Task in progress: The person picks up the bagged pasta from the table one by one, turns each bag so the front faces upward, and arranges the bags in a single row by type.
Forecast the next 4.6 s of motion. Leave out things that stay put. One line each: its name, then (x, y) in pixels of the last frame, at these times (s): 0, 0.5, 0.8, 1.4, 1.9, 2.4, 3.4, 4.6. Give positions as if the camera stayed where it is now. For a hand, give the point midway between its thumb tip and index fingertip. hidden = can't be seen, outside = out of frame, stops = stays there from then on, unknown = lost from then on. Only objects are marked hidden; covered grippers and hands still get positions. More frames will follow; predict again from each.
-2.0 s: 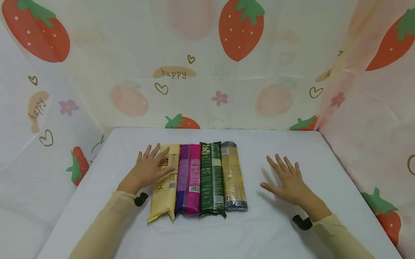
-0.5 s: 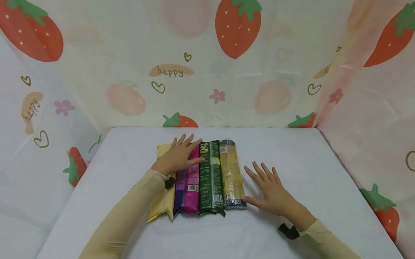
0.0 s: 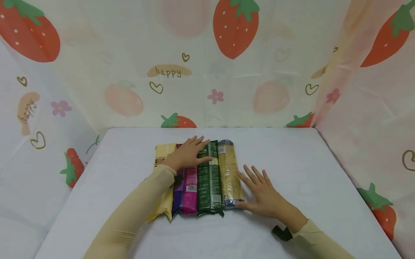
clear spaghetti bag with navy ends: (230, 174) (230, 174) (230, 174) (230, 174) (230, 174) (231, 174) (231, 172) (227, 165)
left hand: (208, 148) (217, 149) (221, 147) (224, 146) (223, 145) (224, 146) (215, 145) (212, 143)

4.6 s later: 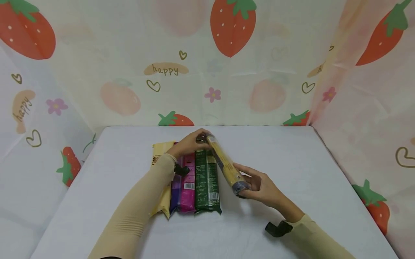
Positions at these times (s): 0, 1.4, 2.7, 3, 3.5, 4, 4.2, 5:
clear spaghetti bag with navy ends: (224, 163) (220, 165) (224, 166) (228, 166) (233, 164) (239, 160) (240, 161) (244, 159)
left hand: (209, 141) (205, 136) (209, 138) (212, 137) (219, 138) (226, 138) (227, 138) (233, 141)
right hand: (232, 175) (229, 178) (231, 182) (235, 181) (239, 178) (242, 174) (242, 173) (246, 170)

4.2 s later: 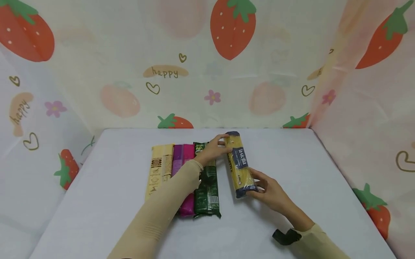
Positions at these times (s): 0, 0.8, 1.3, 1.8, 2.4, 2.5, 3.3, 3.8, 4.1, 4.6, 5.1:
left hand: (227, 141) (233, 143) (234, 145) (227, 148) (209, 145) (206, 145) (200, 148) (201, 148) (202, 149) stops
right hand: (242, 176) (246, 173) (247, 174) (247, 176) (234, 175) (230, 176) (207, 189) (202, 191) (201, 192) (202, 193) (209, 194)

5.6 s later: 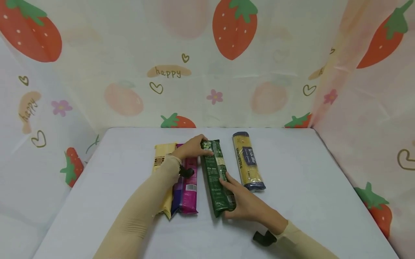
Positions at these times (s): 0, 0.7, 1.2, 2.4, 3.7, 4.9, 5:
green pasta bag with red label: (217, 176) (217, 175) (216, 171) (216, 168) stops
left hand: (208, 146) (206, 141) (200, 137) (201, 136) (197, 137) (201, 137) (204, 138)
right hand: (218, 190) (219, 189) (219, 185) (219, 178) stops

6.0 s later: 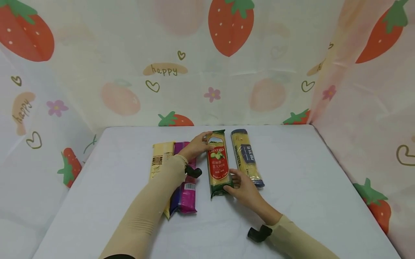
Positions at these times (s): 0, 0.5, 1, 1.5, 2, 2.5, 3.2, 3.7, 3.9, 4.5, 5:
left hand: (211, 139) (211, 139) (209, 142) (199, 141) (188, 141) (185, 144) (185, 147) (185, 148) (186, 148) (186, 150) (188, 151)
right hand: (223, 176) (223, 175) (222, 176) (210, 179) (198, 184) (189, 188) (183, 192) (181, 193) (181, 193) (184, 193) (189, 195)

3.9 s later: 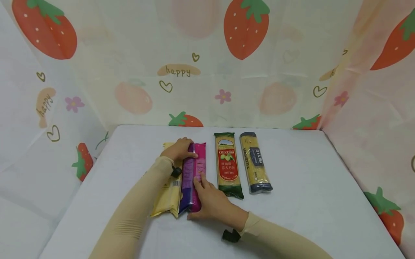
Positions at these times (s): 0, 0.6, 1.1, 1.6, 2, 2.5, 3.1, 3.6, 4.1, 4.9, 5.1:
purple and pink pasta bag: (193, 176) (194, 178) (198, 180) (202, 175) (205, 173) (210, 168) (213, 166) (213, 164) (211, 164) (208, 164) (207, 166)
left hand: (194, 148) (195, 150) (197, 151) (199, 141) (196, 135) (198, 138) (201, 136) (199, 137) (197, 136) stops
right hand: (189, 192) (192, 193) (197, 194) (202, 191) (206, 188) (210, 182) (215, 175) (215, 172) (212, 173) (215, 176) (215, 178)

